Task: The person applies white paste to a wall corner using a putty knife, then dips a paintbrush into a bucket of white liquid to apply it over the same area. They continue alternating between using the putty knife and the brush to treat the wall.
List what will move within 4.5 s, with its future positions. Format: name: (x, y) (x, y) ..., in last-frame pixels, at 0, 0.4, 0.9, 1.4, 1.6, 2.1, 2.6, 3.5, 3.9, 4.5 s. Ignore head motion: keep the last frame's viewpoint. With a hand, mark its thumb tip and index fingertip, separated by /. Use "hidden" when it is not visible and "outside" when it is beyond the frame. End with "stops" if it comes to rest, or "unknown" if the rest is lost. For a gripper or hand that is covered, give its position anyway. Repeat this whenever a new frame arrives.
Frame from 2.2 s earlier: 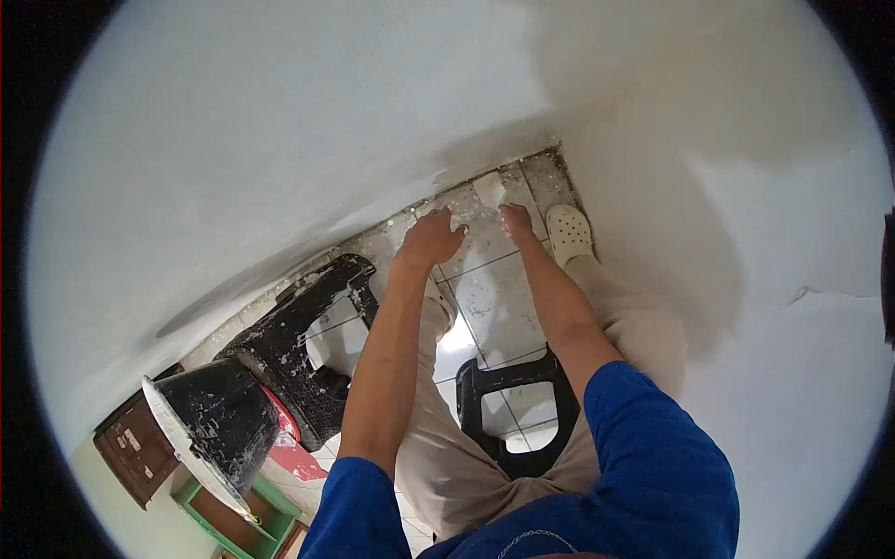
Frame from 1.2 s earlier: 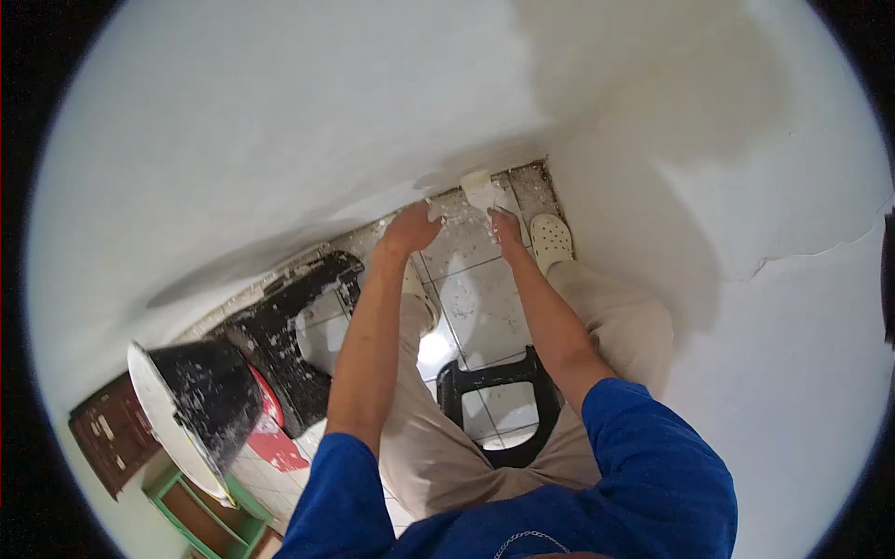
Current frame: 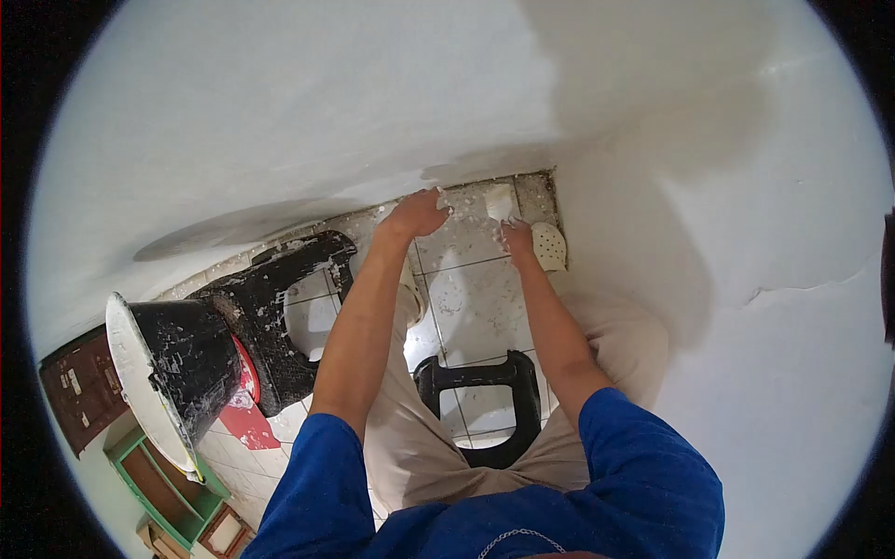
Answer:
white paintbrush: (501, 207) (493, 200) (494, 188) (484, 196) (484, 189) (497, 203) (481, 185) (490, 185) stops
right hand: (501, 218)/(498, 224) (492, 218)/(499, 217) (492, 215)/(494, 216) (489, 208)/(490, 217) (486, 200)/(485, 207) (502, 216)/(501, 229) (485, 196)/(483, 204) (498, 199)/(499, 211) stops

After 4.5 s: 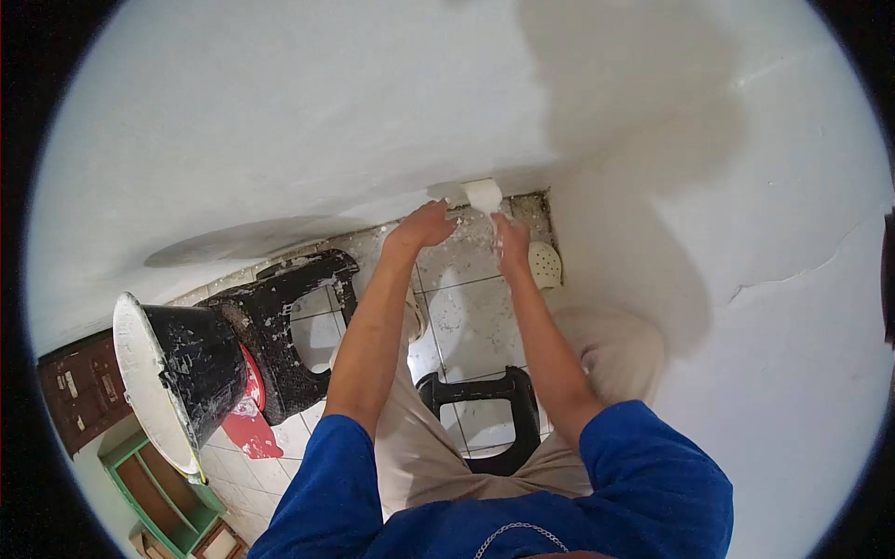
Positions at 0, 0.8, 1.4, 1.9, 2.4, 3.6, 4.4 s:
white paintbrush: (487, 200) (476, 223) (477, 208) (500, 228) (480, 220) (482, 232) (481, 208)
left hand: (456, 223)/(442, 203) (451, 219)/(437, 204) (453, 223)/(439, 208) (459, 229)/(443, 213) (468, 232)/(452, 218) stops
right hand: (495, 214)/(494, 224) (481, 234)/(480, 246) (483, 221)/(483, 234) (504, 236)/(503, 250) (481, 228)/(477, 235) (483, 241)/(482, 248) (482, 212)/(480, 215)

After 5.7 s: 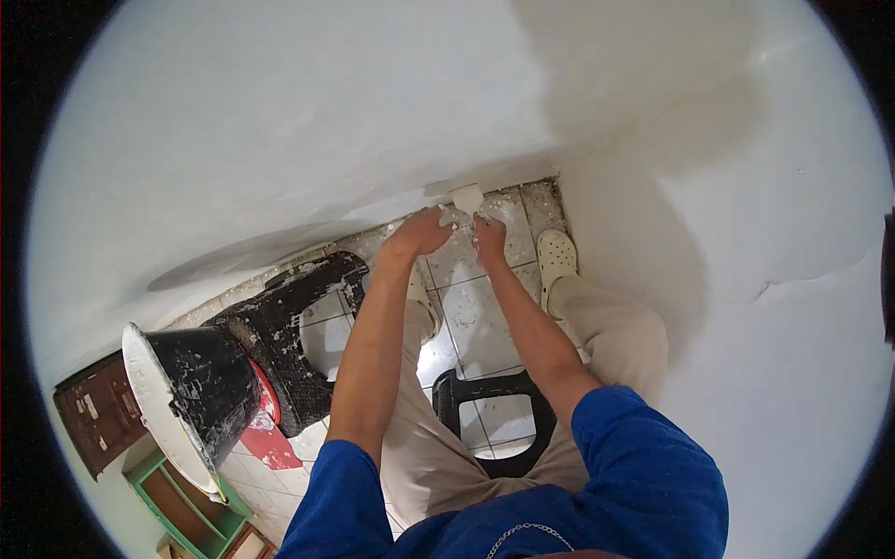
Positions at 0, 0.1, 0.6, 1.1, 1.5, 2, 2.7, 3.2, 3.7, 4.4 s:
white paintbrush: (470, 201) (466, 204) (471, 224) (500, 205) (608, 274) (579, 332) (167, 469) (205, 422) (172, 445) (169, 450)
left hand: (451, 226)/(440, 216) (448, 229)/(435, 222) (447, 231)/(433, 226) (459, 234)/(443, 222) (487, 383)/(480, 348) (207, 554)/(194, 542) (215, 512)/(210, 499) (215, 508)/(203, 494) stops
right hand: (476, 214)/(474, 225) (475, 225)/(473, 238) (475, 229)/(477, 239) (512, 224)/(502, 239) (630, 305)/(601, 317) (605, 368)/(583, 364) (169, 479)/(158, 452) (192, 418)/(185, 403) (161, 446)/(151, 426) (195, 470)/(195, 452)

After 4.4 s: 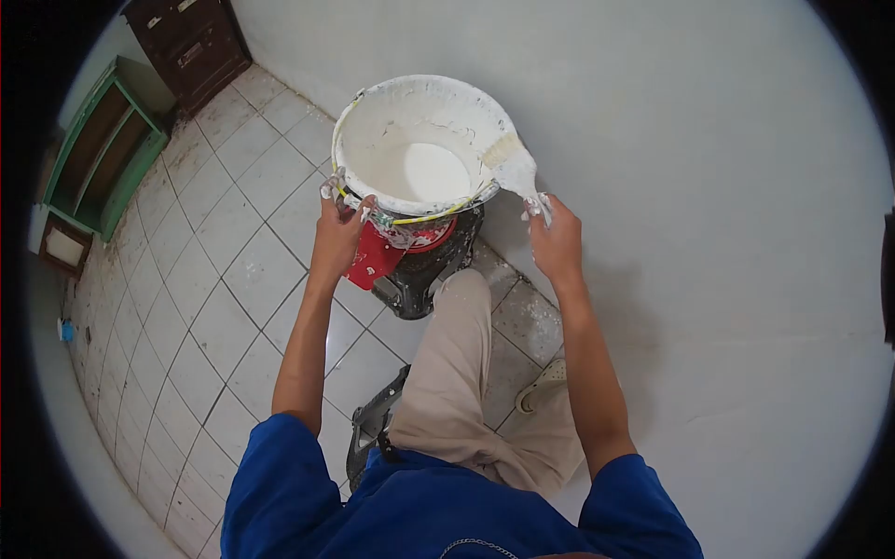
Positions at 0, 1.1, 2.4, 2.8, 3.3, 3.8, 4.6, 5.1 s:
white paintbrush: (515, 170) (513, 169) (548, 318) (547, 305) (538, 308) (545, 304) (544, 303) (536, 313)
left hand: (372, 198)/(342, 177) (369, 201)/(339, 185) (556, 308)/(546, 295) (563, 310)/(555, 297) (554, 310)/(549, 297) (564, 308)/(559, 294) stops
right hand: (533, 204)/(535, 203) (529, 206)/(531, 200) (543, 324)/(539, 326) (545, 313)/(539, 312) (534, 315)/(528, 315) (543, 310)/(539, 309) (542, 307)/(536, 308) (532, 320)/(529, 322)

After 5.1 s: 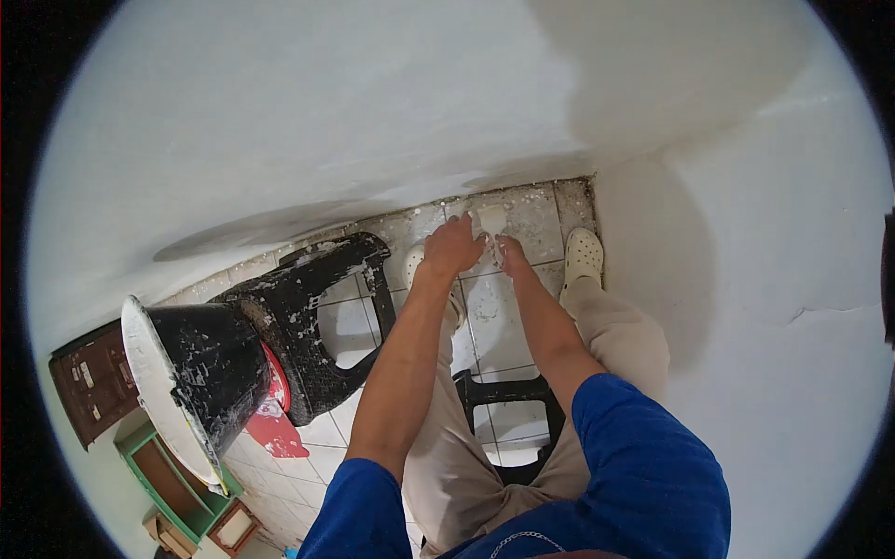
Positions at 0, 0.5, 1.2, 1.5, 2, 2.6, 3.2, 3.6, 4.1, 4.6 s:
white paintbrush: (494, 222) (490, 211) (492, 199) (497, 198) (490, 207) (495, 201) (496, 198) (499, 194) (494, 195) (489, 194)
right hand: (496, 235)/(497, 239) (488, 225)/(485, 227) (493, 209)/(491, 216) (502, 218)/(497, 228) (497, 222)/(498, 227) (493, 220)/(500, 219) (492, 219)/(498, 220) (500, 213)/(508, 216) (491, 224)/(500, 217) (490, 217)/(492, 220)

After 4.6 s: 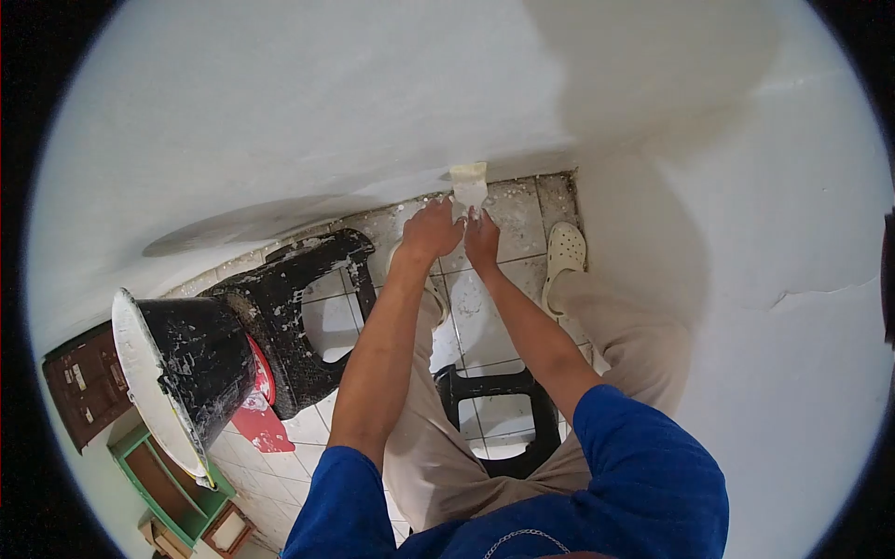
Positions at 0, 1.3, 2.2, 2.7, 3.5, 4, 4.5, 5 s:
white paintbrush: (470, 187) (487, 217) (502, 194) (462, 217) (452, 196) (453, 210) (457, 198) (453, 190)
left hand: (464, 222)/(444, 204) (460, 224)/(441, 210) (449, 224)/(433, 207) (435, 229)/(419, 213) (433, 226)/(418, 212) (424, 226)/(409, 213) stops
right hand: (470, 210)/(473, 213) (489, 227)/(491, 240) (507, 215)/(503, 233) (469, 221)/(467, 229) (467, 216)/(463, 235) (455, 226)/(461, 234) (458, 208)/(460, 215) (454, 218)/(456, 223)

